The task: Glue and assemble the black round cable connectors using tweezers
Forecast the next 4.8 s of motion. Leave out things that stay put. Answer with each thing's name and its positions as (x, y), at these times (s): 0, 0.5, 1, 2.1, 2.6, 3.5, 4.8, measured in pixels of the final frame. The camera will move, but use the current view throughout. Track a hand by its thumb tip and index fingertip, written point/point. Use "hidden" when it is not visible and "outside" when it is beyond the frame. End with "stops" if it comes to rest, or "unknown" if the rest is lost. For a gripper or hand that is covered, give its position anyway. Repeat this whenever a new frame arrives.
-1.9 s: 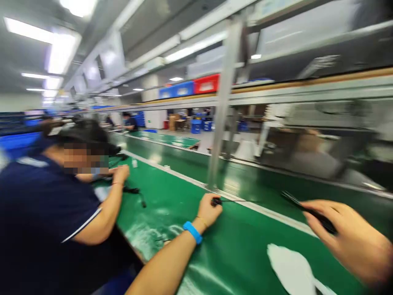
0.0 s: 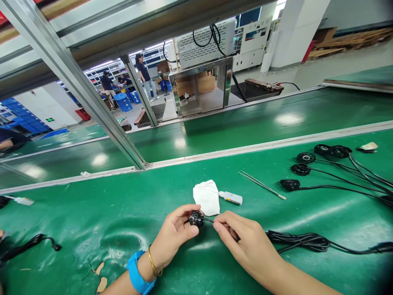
black round connector with cable: (196, 219) (200, 222) (201, 223) (202, 226) (200, 225) (198, 223) (204, 227)
left hand: (201, 229)/(199, 208) (204, 233)/(202, 211) (203, 231)/(204, 209) (206, 234)/(209, 217) (205, 232)/(206, 217) (205, 225)/(204, 214) (209, 232)/(209, 213)
right hand: (217, 224)/(216, 229) (218, 228)/(217, 236) (217, 229)/(216, 237) (215, 234)/(216, 243) (212, 233)/(216, 243) (216, 232)/(211, 234) (217, 230)/(216, 238)

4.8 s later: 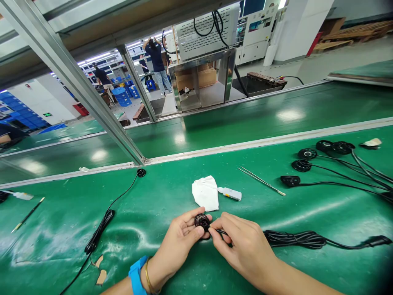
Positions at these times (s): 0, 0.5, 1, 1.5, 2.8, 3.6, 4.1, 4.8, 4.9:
small white glue bottle: (231, 193) (231, 193) (231, 193) (231, 193) (231, 193) (235, 183) (234, 186) stops
left hand: (207, 227)/(207, 209) (207, 228)/(205, 208) (208, 228)/(206, 209) (204, 225)/(203, 207) (207, 234)/(205, 215) (208, 237)/(204, 220) (207, 233)/(203, 218) stops
right hand: (215, 226)/(214, 233) (214, 226)/(215, 235) (215, 224)/(216, 233) (216, 224)/(215, 228) (213, 226)/(213, 228) (233, 182)/(230, 179) (230, 189)/(230, 179) (230, 195)/(228, 184) (231, 192)/(230, 182)

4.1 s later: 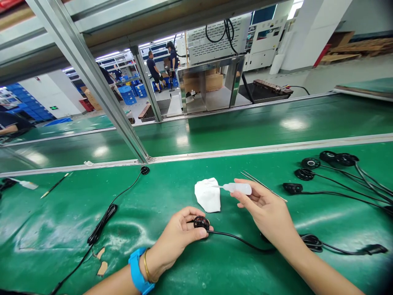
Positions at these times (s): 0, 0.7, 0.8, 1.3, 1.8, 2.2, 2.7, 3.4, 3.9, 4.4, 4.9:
small white glue bottle: (238, 188) (236, 192) (239, 191) (256, 208) (249, 221) (248, 229) (253, 231) (239, 196) (249, 209) (254, 207) (239, 194)
left hand: (210, 231)/(205, 217) (211, 233)/(205, 218) (210, 232)/(204, 217) (207, 225)/(202, 214) stops
right hand: (234, 191)/(234, 182) (233, 197)/(232, 187) (235, 194)/(234, 184) (251, 205)/(248, 202) (245, 221)/(241, 214) (243, 228)/(237, 219) (247, 231)/(243, 221) (238, 200)/(237, 191) (244, 208)/(241, 205) (249, 204)/(247, 201) (233, 193)/(232, 188)

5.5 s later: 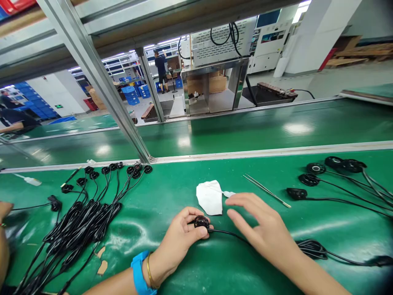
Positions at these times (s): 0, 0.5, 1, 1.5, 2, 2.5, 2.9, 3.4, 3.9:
black round connector with cable: (202, 224) (203, 223) (203, 224) (201, 226) (203, 234) (203, 230) (200, 223) (202, 230) (202, 231)
metal tweezers: (268, 191) (268, 191) (268, 191) (268, 191) (268, 191) (268, 191) (268, 191) (257, 200) (226, 234)
left hand: (210, 229)/(205, 217) (210, 229)/(207, 217) (210, 227)/(207, 217) (206, 234)/(207, 223) (203, 242)/(206, 226) (214, 242)/(207, 218) (208, 228)/(205, 215) (208, 239)/(210, 224) (209, 240)/(214, 230)
right hand: (230, 212)/(227, 205) (219, 227)/(214, 230) (218, 227)/(215, 232) (216, 229)/(215, 235) (216, 234)/(217, 237) (213, 238)/(219, 243) (265, 187)/(264, 185) (244, 198)/(240, 200) (221, 234)/(212, 238)

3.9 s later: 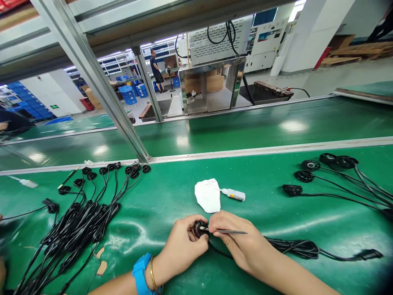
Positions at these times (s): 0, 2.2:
black round connector with cable: (200, 229) (194, 221)
metal tweezers: (223, 231) (266, 188)
left hand: (208, 237)/(213, 227) (205, 229)/(203, 213)
right hand: (219, 232)/(211, 236) (233, 211)/(232, 205)

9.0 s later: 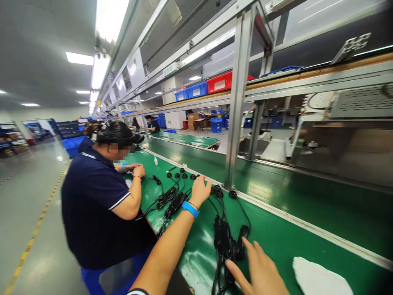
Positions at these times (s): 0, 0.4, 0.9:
bunch of black connector cables: (225, 239) (232, 238) (243, 238)
right hand: (225, 256)/(238, 239) (239, 261)/(236, 231) (258, 258)/(245, 233)

